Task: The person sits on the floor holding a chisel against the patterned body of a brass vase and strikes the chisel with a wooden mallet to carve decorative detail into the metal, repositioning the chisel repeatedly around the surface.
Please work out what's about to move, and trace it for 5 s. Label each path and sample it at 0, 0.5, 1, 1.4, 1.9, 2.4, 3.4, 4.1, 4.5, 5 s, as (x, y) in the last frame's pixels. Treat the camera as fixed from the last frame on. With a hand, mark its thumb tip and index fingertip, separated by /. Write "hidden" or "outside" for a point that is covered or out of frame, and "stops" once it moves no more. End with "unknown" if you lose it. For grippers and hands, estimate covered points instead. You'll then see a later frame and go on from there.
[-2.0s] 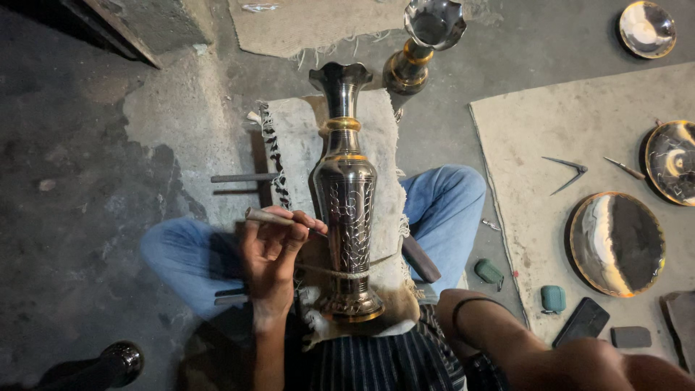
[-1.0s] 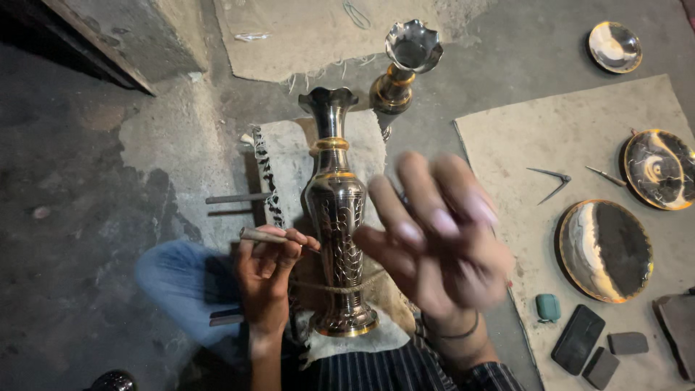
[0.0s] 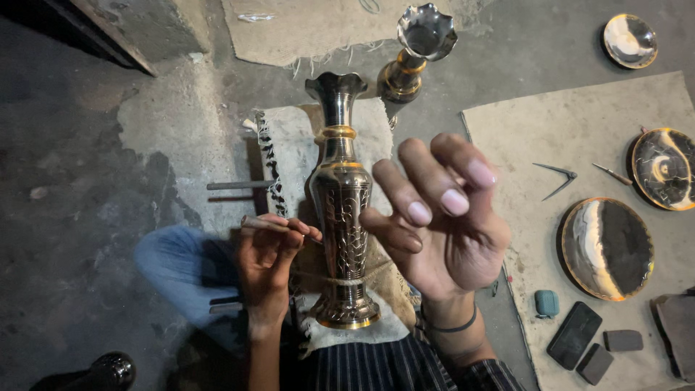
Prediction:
metal chisel: (277, 227) (276, 225) (310, 204) (340, 203) (364, 194) (378, 200) (408, 217) (413, 239) (405, 226) (337, 210)
wooden mallet stick: (415, 265) (415, 265) (423, 264) (463, 191) (506, 124) (521, 153) (490, 223) (537, 224) (521, 213) (463, 198)
left hand: (299, 237)/(286, 223) (296, 232)/(282, 221) (331, 221)/(319, 208) (351, 214)/(347, 208) (366, 211)/(368, 192) (366, 208)/(378, 186) (396, 226)/(421, 209) (387, 224)/(430, 224) (378, 221)/(410, 216) (347, 224)/(342, 209)
right hand: (506, 195)/(483, 195) (475, 200)/(467, 212) (423, 273)/(425, 245) (464, 216)/(457, 214) (495, 168)/(514, 139) (500, 193)/(474, 142) (458, 234)/(479, 210) (487, 208)/(518, 191) (501, 219)/(512, 198) (434, 207)/(447, 195)

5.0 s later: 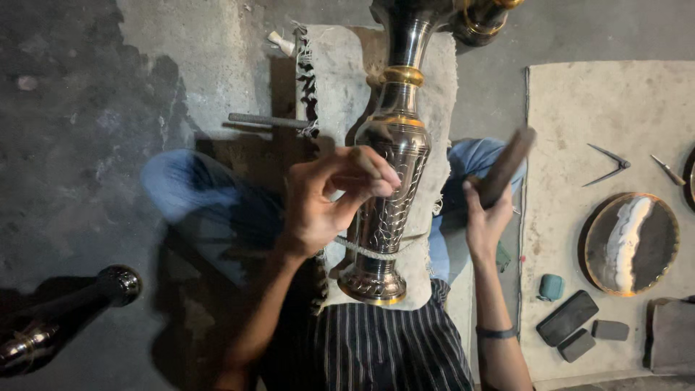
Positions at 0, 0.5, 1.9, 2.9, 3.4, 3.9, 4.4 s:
metal chisel: (375, 169) (359, 164) (430, 179) (448, 204) (434, 178) (366, 173) (364, 172)
wooden mallet stick: (503, 171) (504, 29) (572, 180) (574, 224) (559, 175) (507, 73) (371, 111)
left hand: (383, 187)/(382, 170) (375, 173)/(369, 170) (414, 186)/(415, 182) (409, 179)/(468, 186) (411, 173)/(443, 170) (382, 180)/(374, 174) (375, 181)/(375, 172)
right hand: (468, 174)/(484, 163) (488, 86)/(488, 41) (516, 190)/(551, 128) (521, 204)/(555, 193) (536, 198)/(548, 150) (473, 123)/(507, 93) (483, 112)/(422, 65)

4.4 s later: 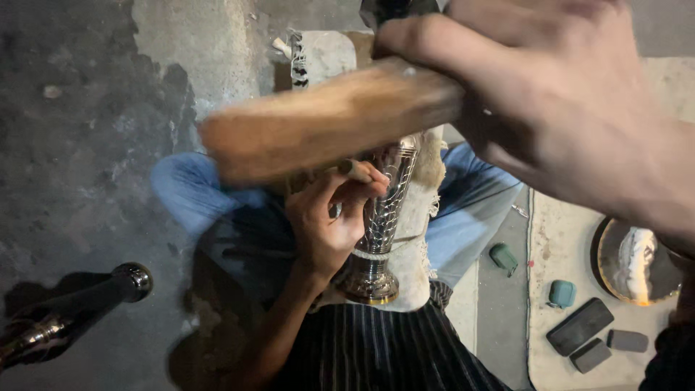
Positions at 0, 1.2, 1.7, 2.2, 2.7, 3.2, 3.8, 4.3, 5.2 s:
metal chisel: (361, 174) (416, 178) (439, 188) (443, 210) (438, 189) (406, 163) (360, 171) (387, 172) (429, 173)
wooden mallet stick: (364, 114) (536, 156) (511, 222) (503, 211) (575, 180) (495, 148) (500, 134) (425, 150) (487, 162)
left hand: (373, 183)/(371, 174) (404, 186)/(422, 173) (398, 175)/(449, 172) (404, 195)/(463, 198) (387, 163)/(445, 168) (383, 177)/(406, 159) (371, 178)/(363, 159) (376, 177)/(374, 173) (397, 167)/(430, 161)
right hand: (476, 113)/(410, 67) (523, 185)/(532, 135) (472, 203)/(492, 197) (483, 185)/(508, 185) (515, 173)/(541, 161) (499, 159)/(503, 137) (455, 153)/(476, 144) (467, 115)/(436, 87) (475, 184)/(490, 145)

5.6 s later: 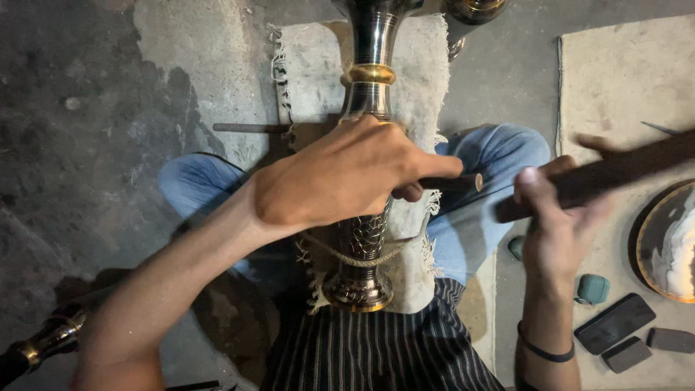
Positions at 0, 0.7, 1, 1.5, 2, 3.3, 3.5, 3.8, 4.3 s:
metal chisel: (445, 182) (409, 153) (381, 155) (373, 164) hidden (455, 204) (456, 209) (453, 200) (417, 156)
wooden mallet stick: (603, 176) (572, 84) (532, 47) (461, 96) (452, 131) (518, 199) (541, 226) (506, 215) (493, 193)
left hand: (403, 163)/(460, 159) (394, 171)/(414, 141) (382, 170)/(386, 151) (380, 171)/(374, 154) (376, 174)/(374, 172) (413, 200)/(476, 197) (415, 205)/(480, 204) (419, 196)/(482, 191) (416, 181)/(436, 151)
right hand: (522, 182)/(568, 153) (554, 130)/(549, 82) (486, 93)/(500, 14) (499, 134)/(487, 57) (518, 133)/(482, 62) (474, 197)/(498, 181) (488, 210)/(518, 201) (495, 207)/(537, 190) (459, 185)/(481, 173)

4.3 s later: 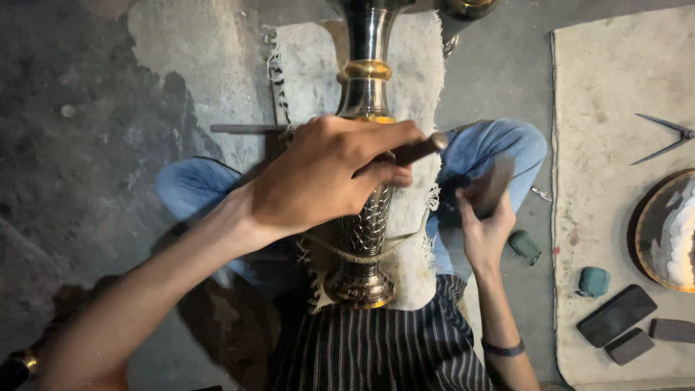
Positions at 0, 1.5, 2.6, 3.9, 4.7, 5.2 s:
metal chisel: (415, 152) (439, 149) (371, 156) (458, 150) (469, 194) (464, 172)
wooden mallet stick: (491, 189) (529, 158) (390, 112) (488, 170) (560, 223) (524, 189)
left hand: (415, 177)/(433, 146) (407, 158)/(453, 133) (375, 158)/(375, 153) (436, 166)/(468, 143) (425, 199)/(488, 189) (415, 166)/(483, 148)
right hand: (457, 181)/(479, 169) (497, 159)/(528, 147) (475, 100)/(422, 45) (449, 171)/(480, 147) (490, 203)/(567, 192) (497, 197)/(537, 179)

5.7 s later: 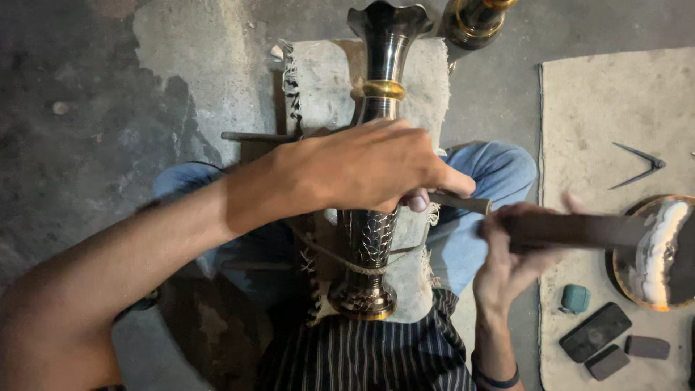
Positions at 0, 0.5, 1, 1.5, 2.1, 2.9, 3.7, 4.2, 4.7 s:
metal chisel: (454, 201) (460, 191) (453, 182) (429, 155) (431, 161) (433, 168) (392, 153) (373, 146) (381, 147)
wooden mallet stick: (565, 230) (516, 184) (524, 188) (581, 125) (417, 127) (534, 165) (505, 212) (564, 109) (440, 59)
left hand: (409, 189)/(475, 187) (418, 184)/(491, 178) (413, 165)/(471, 157) (399, 159)/(433, 146) (376, 169)/(389, 161) (414, 169)/(445, 157) (393, 176)/(415, 162) (387, 166)/(386, 159) (389, 159)/(392, 149)
right hand: (483, 217)/(544, 195) (475, 184)/(494, 171) (516, 201)/(539, 193) (513, 143)/(552, 108) (488, 130)/(451, 49) (532, 174)/(617, 108) (483, 221)/(508, 200) (497, 150)/(526, 116) (500, 89)/(469, 37)

